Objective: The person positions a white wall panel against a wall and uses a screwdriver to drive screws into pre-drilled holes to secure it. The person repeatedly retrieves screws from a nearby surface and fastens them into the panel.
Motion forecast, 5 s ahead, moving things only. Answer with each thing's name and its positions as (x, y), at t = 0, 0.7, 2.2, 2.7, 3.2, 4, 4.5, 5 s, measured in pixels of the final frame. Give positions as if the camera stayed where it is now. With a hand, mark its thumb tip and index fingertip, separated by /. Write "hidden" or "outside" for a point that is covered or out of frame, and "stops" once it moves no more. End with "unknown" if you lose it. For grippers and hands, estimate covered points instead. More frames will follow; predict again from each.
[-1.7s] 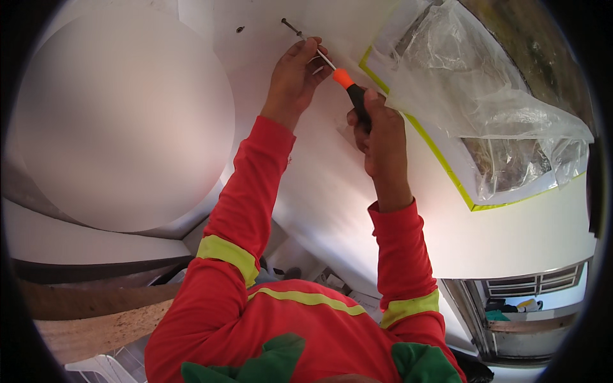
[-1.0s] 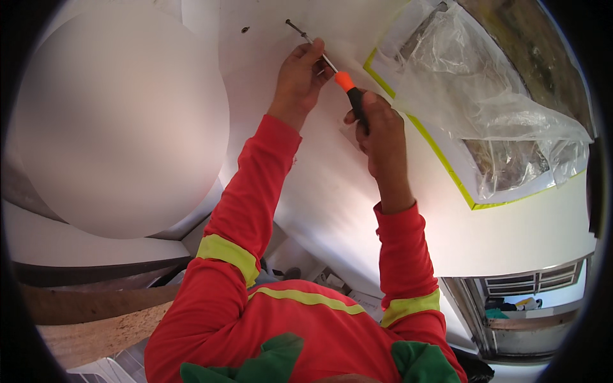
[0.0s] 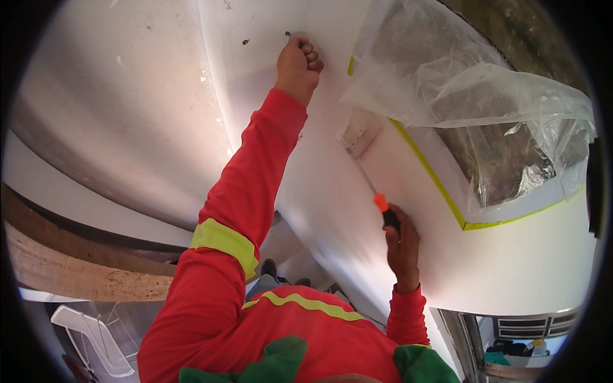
orange and black screwdriver: (380, 201) (361, 220) (362, 217) (364, 220) (360, 217) stops
left hand: (300, 38)/(302, 41) (295, 37)/(295, 43) (291, 35)/(292, 46) (294, 34)/(300, 46) (288, 33)/(291, 44) (289, 31)/(297, 41) (291, 36)/(301, 44) (292, 36)/(293, 46)
right hand: (384, 224)/(388, 204) (369, 241)/(374, 218) (371, 239)/(374, 216) (370, 242)/(375, 219) (369, 238)/(373, 217) stops

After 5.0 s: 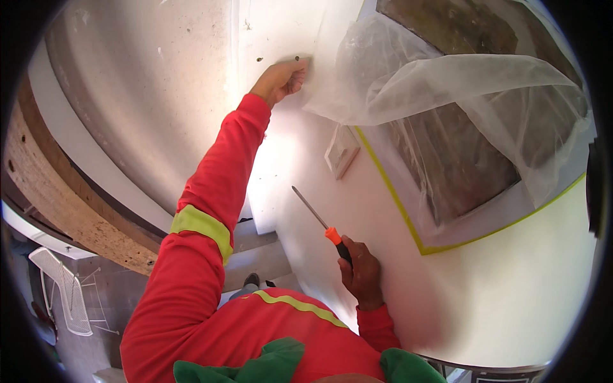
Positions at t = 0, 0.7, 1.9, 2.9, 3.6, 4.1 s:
left hand: (305, 61)/(305, 70) (304, 58)/(305, 71) (310, 73)/(315, 77) (306, 61)/(310, 70) (303, 63)/(309, 70) (300, 56)/(302, 64)

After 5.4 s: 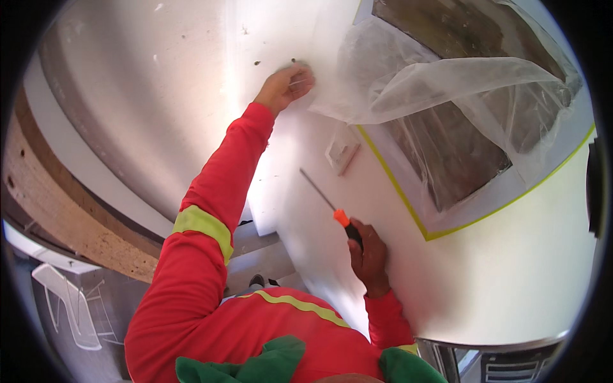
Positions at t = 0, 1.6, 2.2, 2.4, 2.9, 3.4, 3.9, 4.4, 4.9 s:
orange and black screwdriver: (341, 216) (322, 109) (322, 103) (319, 98) (324, 106) stops
long dark screw: (295, 62) (303, 65) (306, 68) (304, 67) (293, 64) (292, 64) (300, 64) stops
left hand: (301, 64)/(304, 68) (309, 68)/(316, 72) (313, 76)/(321, 77) (312, 74)/(320, 75) (313, 77)/(323, 79) (313, 78)/(326, 81) (306, 69)/(315, 72) stops
right hand: (349, 239)/(354, 220) (324, 130)/(331, 118) (323, 119)/(334, 105) (322, 116)/(334, 100) (329, 130)/(340, 117) (330, 129)/(340, 112) (328, 122)/(330, 103) (322, 121)/(331, 108) (323, 118)/(330, 101)

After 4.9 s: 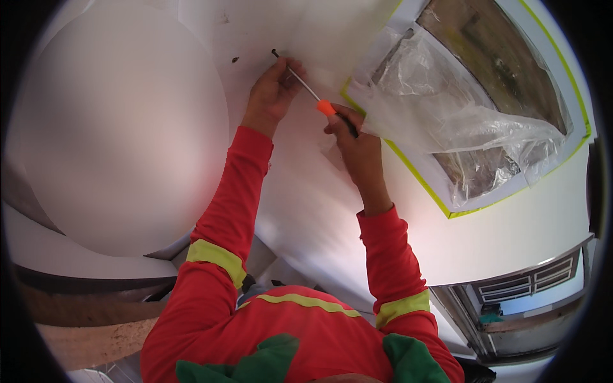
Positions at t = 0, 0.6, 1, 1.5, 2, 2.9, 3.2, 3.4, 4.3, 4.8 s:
orange and black screwdriver: (325, 107) (324, 104) (327, 107) (321, 104) (345, 158) (358, 240) (357, 241) (356, 240) (328, 114) (326, 112)
left hand: (280, 58)/(291, 61) (282, 59)/(294, 61) (283, 59)/(295, 61) (281, 58)/(290, 61) (276, 58)/(287, 56) (271, 66)/(273, 65) (277, 62)/(274, 64) (279, 61)/(275, 66) (275, 52)/(280, 56) (279, 51)/(284, 55)
right hand: (329, 121)/(332, 101) (328, 123)/(332, 101) (326, 123)/(329, 104) (326, 117)/(322, 101) (346, 178)/(345, 158) (359, 249)/(359, 238) (359, 248)/(358, 238) (357, 247)/(355, 236) (331, 130)/(332, 110) (330, 126)/(331, 107)

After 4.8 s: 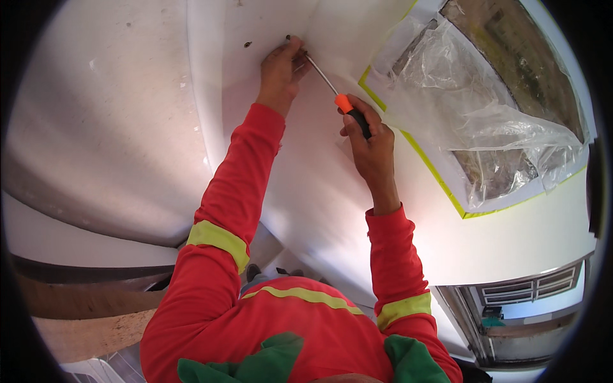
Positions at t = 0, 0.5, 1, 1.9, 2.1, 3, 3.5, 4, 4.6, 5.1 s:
orange and black screwdriver: (343, 102) (345, 101) (345, 94) (343, 95) (348, 94) (347, 96) (344, 90) (342, 90) (337, 95) (342, 97)
left hand: (295, 38)/(300, 43) (297, 39)/(303, 44) (316, 61)/(322, 69) (314, 59)/(322, 60) (317, 60)/(327, 61) (316, 57)/(327, 59) (309, 58)/(322, 59) stops
right hand: (348, 118)/(348, 98) (355, 113)/(351, 95) (347, 115)/(352, 91) (353, 118)/(361, 97) (357, 117)/(362, 93) (346, 121)/(358, 97) (357, 113)/(363, 86) (351, 115)/(357, 92) (345, 119)/(351, 99) (347, 115)/(353, 93)

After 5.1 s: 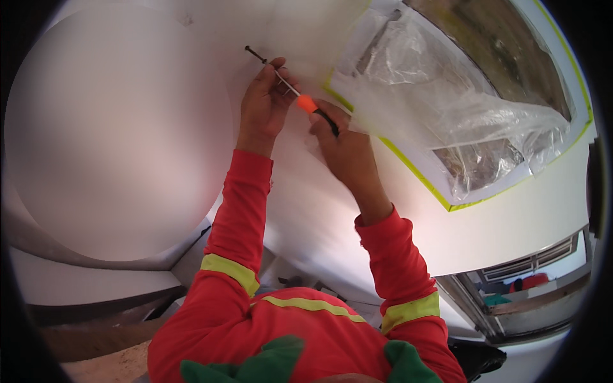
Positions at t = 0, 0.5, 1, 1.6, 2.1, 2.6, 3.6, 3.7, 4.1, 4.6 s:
long dark screw: (256, 55) (257, 55) (253, 55) (251, 50) (244, 50) (245, 50) (256, 55) (252, 55) stops
left hand: (266, 66)/(280, 62) (265, 67)/(278, 61) (262, 67)/(275, 61) (254, 52)/(263, 53) (247, 54)/(252, 55) (247, 51)/(251, 56) (275, 67)/(281, 67) stops
right hand: (313, 121)/(316, 97) (312, 126)/(319, 98) (316, 123)/(316, 97) (318, 120)/(317, 94) (316, 131)/(318, 106) (314, 121)/(317, 96) (317, 124)/(326, 104) (320, 122)/(323, 108) stops

